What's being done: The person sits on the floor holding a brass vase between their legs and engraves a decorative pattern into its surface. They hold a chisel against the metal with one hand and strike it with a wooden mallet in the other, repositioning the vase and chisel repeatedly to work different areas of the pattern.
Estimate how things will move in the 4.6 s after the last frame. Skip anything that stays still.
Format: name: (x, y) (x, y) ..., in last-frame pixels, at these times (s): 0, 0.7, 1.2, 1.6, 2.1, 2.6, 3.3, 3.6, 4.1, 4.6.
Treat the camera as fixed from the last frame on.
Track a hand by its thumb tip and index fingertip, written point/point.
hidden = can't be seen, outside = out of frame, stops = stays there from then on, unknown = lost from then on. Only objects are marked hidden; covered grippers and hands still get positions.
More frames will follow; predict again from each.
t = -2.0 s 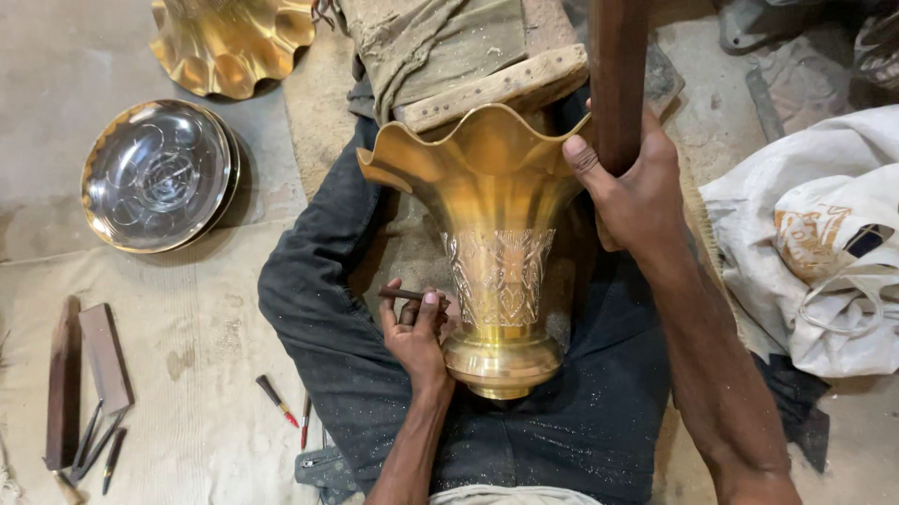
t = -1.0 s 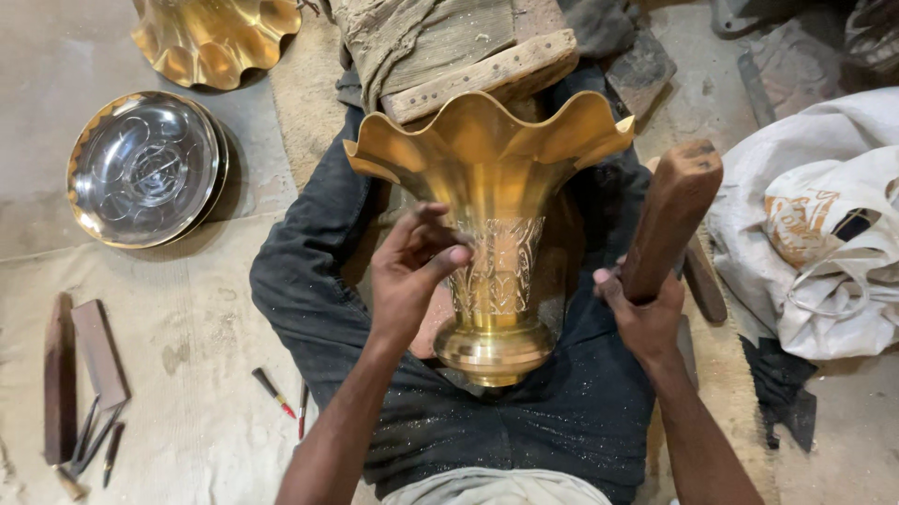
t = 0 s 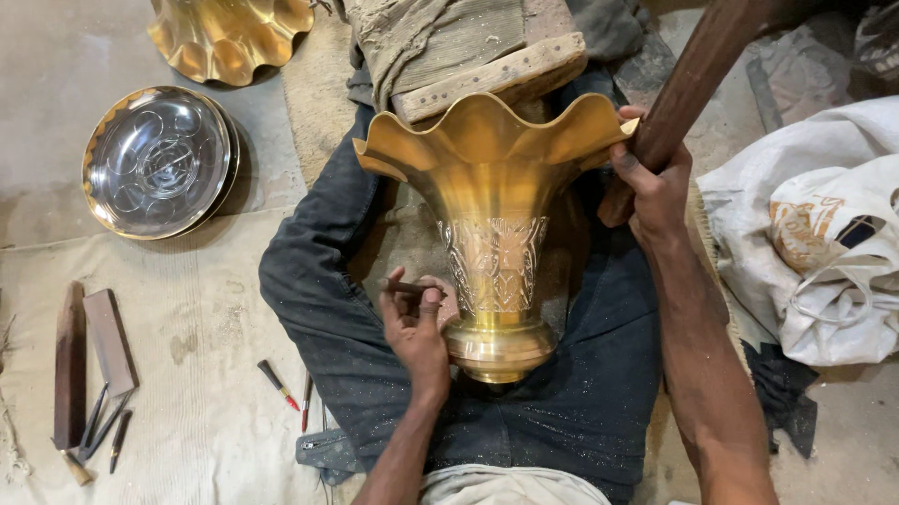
wooden mallet stick: (681, 95) (614, 48) (607, 97) (610, 189) (530, 223) (523, 229) (544, 201) (539, 232) (548, 234) (563, 222)
small dark metal chisel: (412, 289) (395, 278) (414, 280) (442, 271) (477, 261) (478, 264) (491, 255) (481, 269) (489, 267) (497, 263)
left hand: (433, 287)/(402, 265) (416, 273)/(385, 256) (436, 281)/(410, 261) (461, 282)/(452, 255) (487, 272)/(484, 244) (485, 278)/(487, 255) (493, 271)/(498, 233) (490, 276)/(498, 243) stops
right hand: (604, 135)/(620, 97) (555, 137)/(584, 119) (559, 193)/(593, 144) (596, 270)/(631, 246) (629, 254)/(609, 222) (631, 239)/(604, 195) (623, 243)/(611, 207) (645, 255)/(630, 218) (653, 263)/(637, 238) (635, 279)/(620, 250)

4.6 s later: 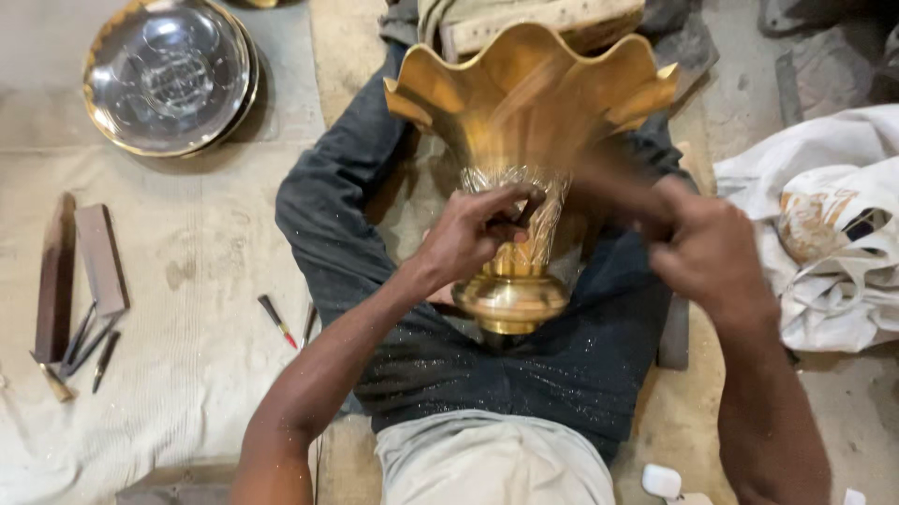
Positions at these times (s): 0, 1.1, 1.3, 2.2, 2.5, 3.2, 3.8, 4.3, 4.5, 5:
wooden mallet stick: (597, 175) (580, 203) (619, 166) (591, 203) (607, 172) (650, 158) (627, 255) (615, 313) (603, 295) (620, 268)
small dark metal chisel: (527, 209) (526, 225) (529, 222) (519, 228) (515, 224) (510, 232) (359, 89) (406, 66) (471, 44) (457, 181)
left hand: (514, 227)/(536, 194) (511, 234)/(544, 208) (515, 235)/(543, 208) (518, 245)/(539, 213) (521, 243)/(540, 215) (515, 250)/(533, 224) (397, 96)/(367, 57) (443, 78)/(440, 64) (490, 63)/(483, 48) (480, 193)/(471, 157)
right hand: (660, 237)/(650, 207) (661, 245)/(657, 215) (636, 227)/(655, 212) (661, 243)/(652, 199) (638, 225)/(647, 193) (645, 232)/(651, 204) (575, 321)/(593, 303) (552, 380)/(556, 344) (548, 353)/(554, 328) (576, 337)/(578, 314)

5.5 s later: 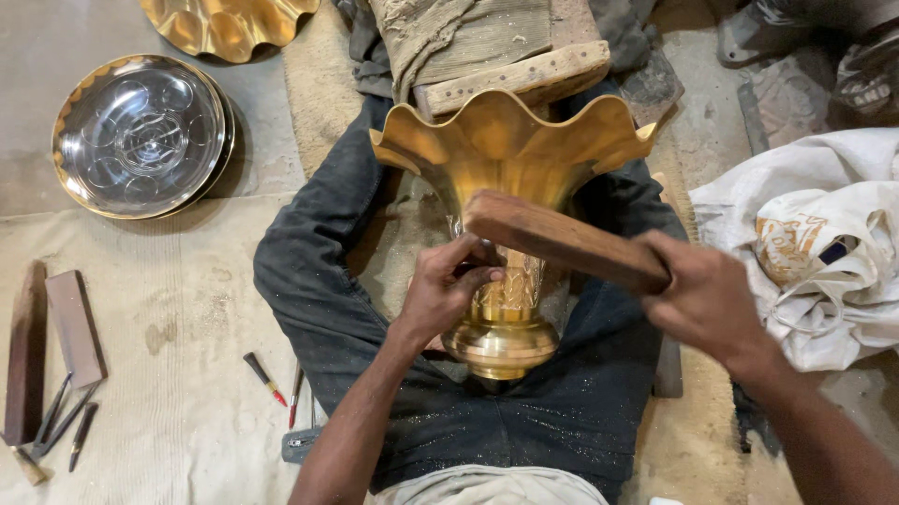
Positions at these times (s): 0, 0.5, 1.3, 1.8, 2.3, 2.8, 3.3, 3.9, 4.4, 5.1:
wooden mallet stick: (569, 243) (562, 159) (518, 227) (511, 226) (512, 226) (510, 224) (523, 233) (537, 183) (537, 222) (542, 231)
small dark metal chisel: (485, 257) (490, 252) (467, 271) (465, 278) (469, 283) (471, 282) (477, 286) (488, 277) (491, 276) (496, 281)
left hand: (498, 268)/(498, 257) (498, 267)/(502, 245) (494, 269)/(489, 255) (485, 277)/(483, 253) (495, 279)/(490, 260) (493, 278)/(484, 251) (493, 286)/(485, 252) (503, 292)/(491, 264) (507, 291)/(495, 271) (513, 293)/(506, 276)
right hand: (640, 290)/(634, 251) (614, 222)/(611, 202) (625, 209)/(619, 203) (627, 215)/(607, 196) (632, 219)/(622, 200) (639, 220)/(623, 209) (645, 221)/(637, 207) (646, 218)/(630, 203) (644, 235)/(625, 217) (652, 275)/(636, 236)

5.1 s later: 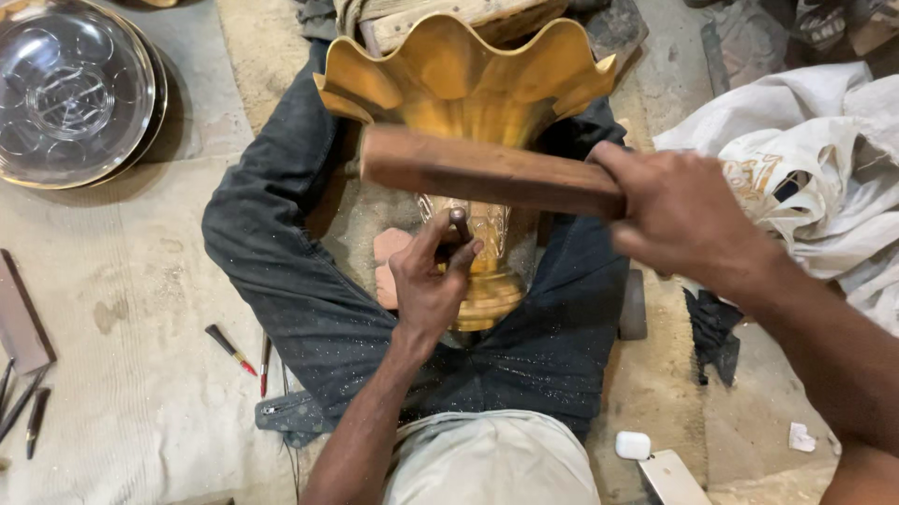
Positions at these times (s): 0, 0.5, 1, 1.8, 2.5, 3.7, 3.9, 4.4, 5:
wooden mallet stick: (503, 174) (592, 179) (566, 320) (560, 274) (537, 171) (550, 118) (542, 142) (546, 149) (659, 136)
small dark metal chisel: (459, 229) (328, 166) (313, 77) (474, 64) (477, 198) (481, 197) (482, 198) (487, 199) (494, 210)
left hand: (477, 240)/(469, 223) (365, 172)/(340, 155) (345, 82)/(347, 66) (453, 97)/(478, 62) (492, 215)/(485, 182) (493, 214)/(487, 189) (494, 214)/(488, 187) (497, 222)/(489, 192) (499, 230)/(500, 199)
right hand: (612, 213)/(597, 174) (571, 271)/(589, 246) (492, 383)/(496, 341) (514, 326)/(525, 306) (604, 207)/(604, 182) (589, 192)/(594, 166) (605, 199)/(596, 180) (607, 204)/(600, 179) (600, 194)/(609, 185)

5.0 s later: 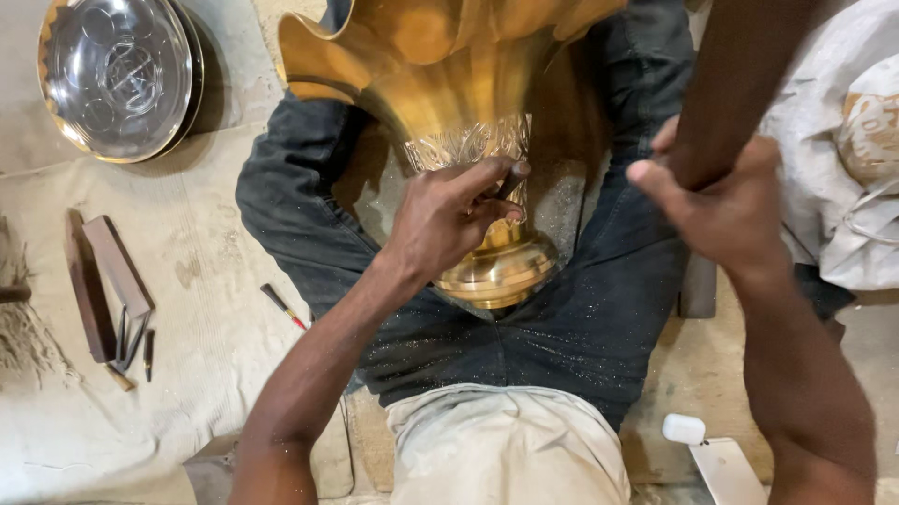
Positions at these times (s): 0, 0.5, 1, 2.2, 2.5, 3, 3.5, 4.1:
wooden mallet stick: (733, 81) (650, 89) (634, 106) (588, 161) (656, 109) (614, 146) (578, 171) (577, 212)
small dark metal chisel: (510, 184) (509, 185) (509, 191) (503, 197) (505, 197) (501, 200) (498, 204) (456, 203)
left hand: (516, 207)/(518, 171) (516, 215)/(519, 176) (516, 216)/(522, 181) (511, 221)/(514, 188) (511, 228)/(512, 190) (500, 218)/(507, 198) (504, 230)/(510, 201) (483, 195)/(485, 194)
right hand: (643, 163)/(658, 150) (641, 174)/(662, 163) (647, 188)/(660, 162) (659, 207)/(654, 163) (636, 207)/(650, 181) (624, 210)/(639, 178) (630, 222)/(632, 186) (598, 269)/(610, 238)

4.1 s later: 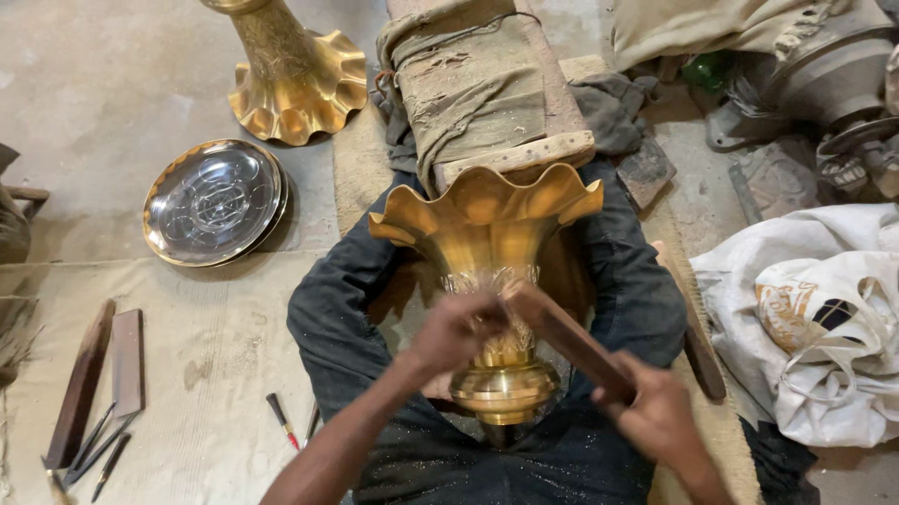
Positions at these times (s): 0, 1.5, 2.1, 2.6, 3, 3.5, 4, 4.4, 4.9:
engraved brass vase with wavy rim: (493, 278) (508, 275) stops
wooden mallet stick: (573, 345) (604, 389) (690, 294) (553, 246) (528, 266) (530, 259) (522, 256) (523, 268) (505, 212)
small dark metal chisel: (485, 321) (440, 233) (466, 294) (486, 292) (487, 300) (489, 297) (487, 299) (488, 303) (483, 305)
left hand: (506, 317)/(508, 317) (455, 244)/(455, 235) (488, 314)/(478, 290) (504, 305)/(503, 282) (509, 302)/(503, 283) (502, 306)/(497, 286) (507, 305)/(497, 284) (508, 305)/(499, 294) (506, 313)/(494, 299)
right hand: (594, 395)/(601, 370) (542, 420)/(567, 379) (613, 359)/(642, 338) (597, 298)/(609, 268) (604, 270)/(588, 247) (606, 261)/(595, 243) (605, 269)/(580, 234) (604, 268)/(583, 245) (572, 270)/(565, 242)

